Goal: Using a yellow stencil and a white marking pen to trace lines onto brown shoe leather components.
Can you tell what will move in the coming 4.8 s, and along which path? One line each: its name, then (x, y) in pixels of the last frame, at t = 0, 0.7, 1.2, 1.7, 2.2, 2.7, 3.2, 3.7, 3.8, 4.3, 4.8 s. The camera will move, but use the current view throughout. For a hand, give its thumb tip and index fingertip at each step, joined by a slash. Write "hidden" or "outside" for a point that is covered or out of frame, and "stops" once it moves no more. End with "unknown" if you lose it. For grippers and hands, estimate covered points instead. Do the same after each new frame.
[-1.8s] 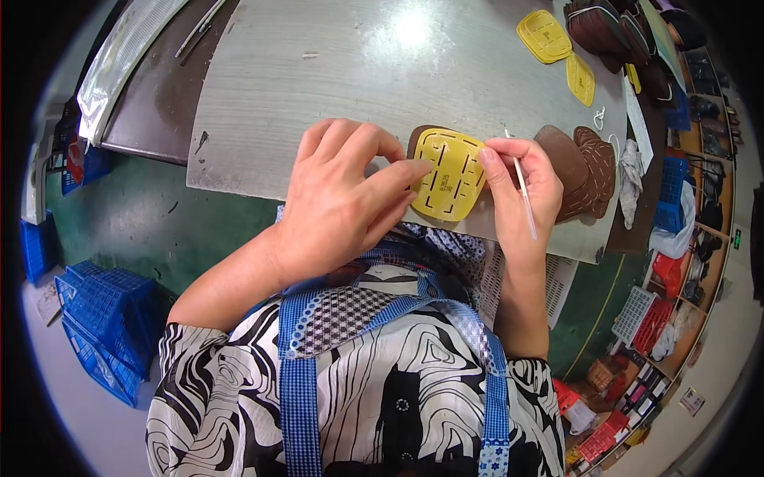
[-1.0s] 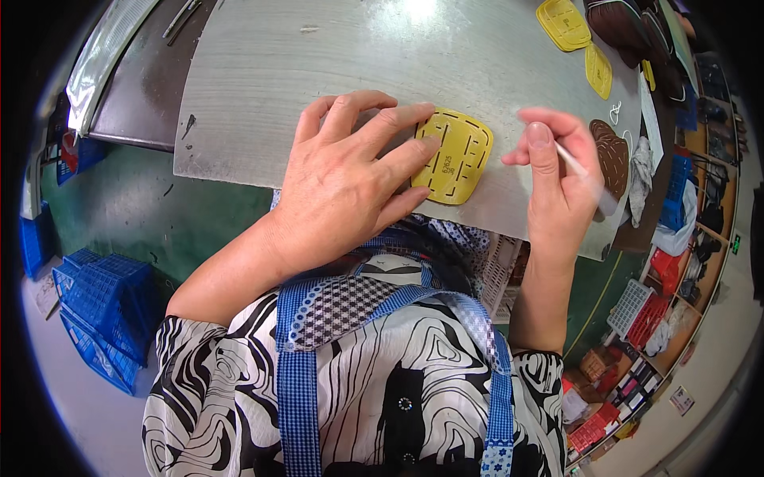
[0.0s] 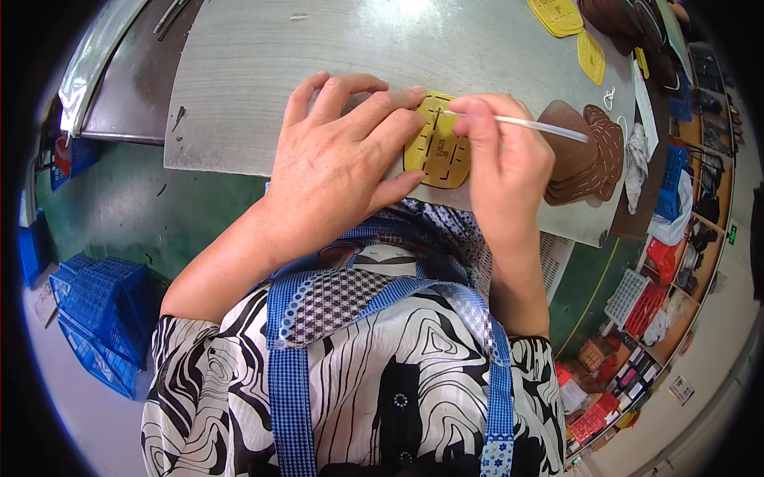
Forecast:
yellow slotted stencil: (439, 141) (439, 140) (444, 140) (443, 139) (440, 138) (438, 138) (457, 149) (551, 165) (502, 162) (450, 136) (448, 137)
white marking pen: (516, 122) (513, 127) (540, 150) (502, 217) (528, 177) (521, 160) (511, 167) (608, 198) (572, 174) (516, 132) (556, 137)
brown leather piece: hidden hidden hidden hidden hidden hidden (464, 149) (558, 123) stops
left hand: (403, 169)/(413, 123) (404, 173)/(413, 118) (404, 171)/(431, 125) (397, 167)/(434, 130) (396, 168)/(429, 131) (392, 166)/(429, 128) (414, 148)/(442, 91) (391, 222)/(436, 151) (405, 217)/(441, 159) (415, 175)/(432, 124) (411, 174)/(424, 129)
right hand: (467, 103)/(460, 116) (466, 107)/(459, 116) (505, 127)/(485, 135) (457, 192)/(454, 194) (481, 151)/(475, 157) (486, 135)/(479, 141) (469, 140)/(497, 127) (593, 157)/(592, 151) (541, 137)/(545, 131) (474, 97)/(484, 100) (525, 93)/(511, 89)

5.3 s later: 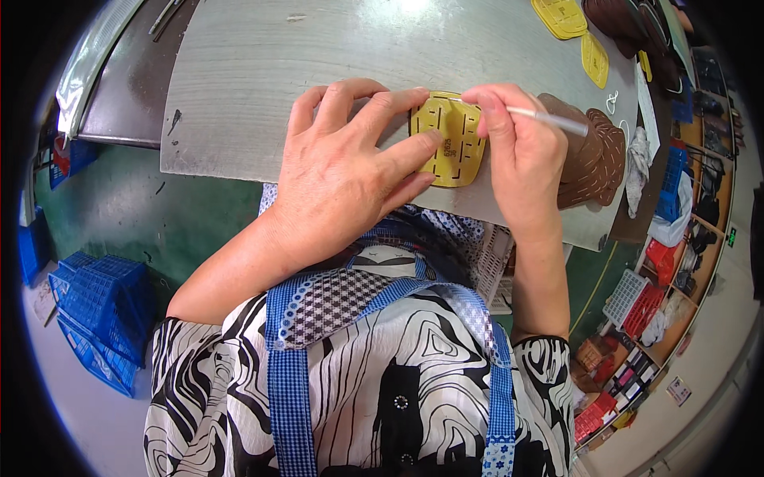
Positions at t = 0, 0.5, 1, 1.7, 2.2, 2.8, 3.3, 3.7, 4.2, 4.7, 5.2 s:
yellow slotted stencil: (448, 140) (446, 139) (449, 138) (449, 138) (449, 137) (446, 137) (447, 136) (446, 139) (443, 132) (577, 141) (453, 151)
white marking pen: (521, 112) (502, 89) (558, 155) (532, 152) (510, 191) (517, 210) (523, 184) (542, 134) (552, 180) (612, 170) (537, 166)
brown leather piece: hidden hidden hidden hidden hidden hidden hidden hidden hidden (551, 137) (567, 135)
left hand: (414, 174)/(428, 144) (414, 174)/(426, 145) (412, 172)/(423, 127) (414, 171)/(413, 120) (413, 172)/(413, 120) (410, 169)/(442, 129) (413, 168)/(444, 129) (413, 172)/(443, 133) (406, 167)/(444, 117) outside (389, 186)/(403, 141)
right hand: (477, 94)/(471, 101) (457, 82)/(453, 91) (515, 129)/(497, 139) (467, 131)/(462, 143) (465, 171)/(461, 182) (463, 195)/(458, 200) (482, 163)/(476, 169) (501, 111)/(490, 118) (498, 161)/(487, 153) (600, 146)/(604, 148) (491, 126)/(496, 115)

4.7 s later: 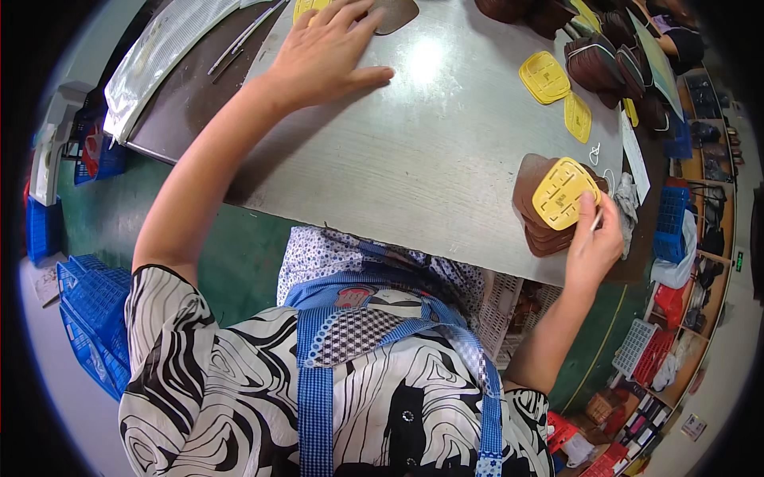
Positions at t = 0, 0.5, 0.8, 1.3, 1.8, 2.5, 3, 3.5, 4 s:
yellow slotted stencil: (565, 193) (453, 205) (439, 199) stops
white marking pen: (598, 215) (523, 215) (506, 202) (498, 190) (476, 143) (490, 179) (476, 231) (484, 209) (508, 182)
left hand: (380, 67)/(384, 11) (399, 232)/(412, 194) (409, 227)/(423, 188) (410, 224)/(422, 184) (406, 223)/(413, 204) (405, 220)/(411, 186) (405, 220)/(407, 182) (406, 220)/(409, 182) (406, 221)/(430, 188)
right hand: (584, 194)/(590, 196) (484, 183)/(489, 174) (469, 171)/(475, 167) (466, 169)/(488, 149) (438, 141)/(437, 151) (451, 168)/(448, 173) (437, 216)/(440, 218) (443, 190)/(448, 193) (480, 166)/(470, 174)

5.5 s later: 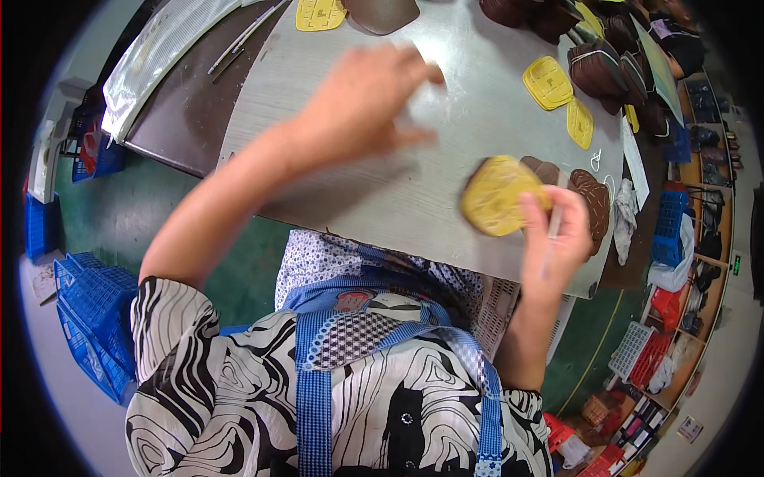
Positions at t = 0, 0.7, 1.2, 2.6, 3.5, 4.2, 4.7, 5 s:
yellow slotted stencil: (504, 196) (434, 204) (429, 197) stops
white marking pen: (554, 224) (502, 201) (490, 189) (523, 206) (470, 226) (478, 238) (501, 216) (526, 210)
brown leather piece: (492, 194) (552, 188) stops
left hand: (414, 137)/(435, 79) (390, 222)/(408, 193) (398, 228)/(414, 185) (398, 217)/(410, 193) (399, 220)/(404, 180) (402, 222)/(404, 178) (396, 220)/(418, 183) (396, 220)/(419, 186)
right hand: (523, 196)/(539, 190) (464, 176)/(470, 175) (456, 168)/(466, 167) (484, 192)/(475, 199) (422, 212)/(428, 219) (434, 225)/(437, 235) (457, 202)/(455, 212) (484, 190)/(469, 196)

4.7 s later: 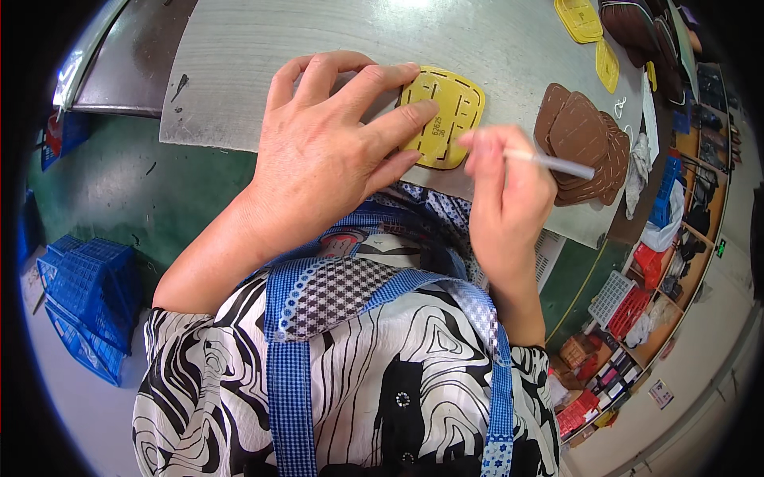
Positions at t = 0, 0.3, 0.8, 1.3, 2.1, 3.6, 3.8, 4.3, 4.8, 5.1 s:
yellow slotted stencil: (441, 117) (441, 119) (440, 116) (513, 125) (444, 133) (441, 129) stops
white marking pen: (525, 156) (555, 154) (525, 178) (563, 171) (521, 145) (543, 148) (549, 159) (500, 141) (513, 129) (535, 166)
left hand: (395, 151)/(426, 107) (395, 151)/(426, 110) (393, 146)/(421, 107) (417, 79)/(447, 20) (394, 160)/(421, 119) (398, 161)/(421, 126) (399, 161)/(421, 123) (396, 160)/(410, 105) (404, 163)/(411, 109) (404, 165)/(408, 106)
right hand: (475, 134)/(469, 145) (509, 123)/(486, 128) (484, 154)/(471, 160) (535, 131)/(558, 126) (480, 107)/(485, 104) (507, 121)/(496, 129) (513, 135)/(495, 146) (445, 121)/(448, 128) (465, 107)/(460, 117) (485, 150)/(465, 159)

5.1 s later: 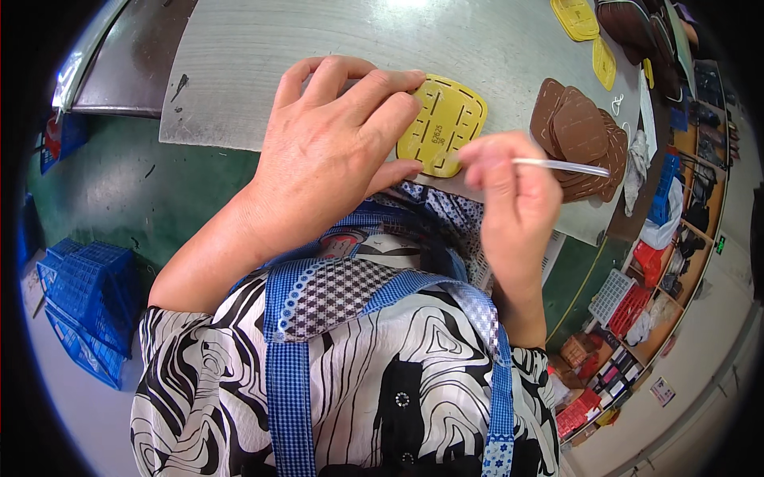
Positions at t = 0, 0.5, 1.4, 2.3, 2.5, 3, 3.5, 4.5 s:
yellow slotted stencil: (441, 125) (443, 126) (441, 126) (436, 130) (529, 123) (583, 152) (605, 166) (493, 120)
white marking pen: (535, 162) (480, 205) (545, 142) (481, 134) (563, 163) (609, 171) (633, 188) (563, 117)
brown leather piece: hidden hidden hidden (448, 130) (541, 115) (604, 126) stops
left hand: (404, 162)/(408, 104) (396, 159)/(436, 116) (393, 159)/(433, 116) (388, 139)/(438, 74) (427, 120)/(490, 55) (524, 133)/(575, 97) unknown
right hand: (485, 147)/(465, 156) (436, 186)/(434, 191) (509, 115)/(491, 119) (448, 121)/(489, 94) (528, 123)/(560, 121) (595, 150)/(605, 140) (623, 172)/(625, 166) (526, 92)/(523, 89)

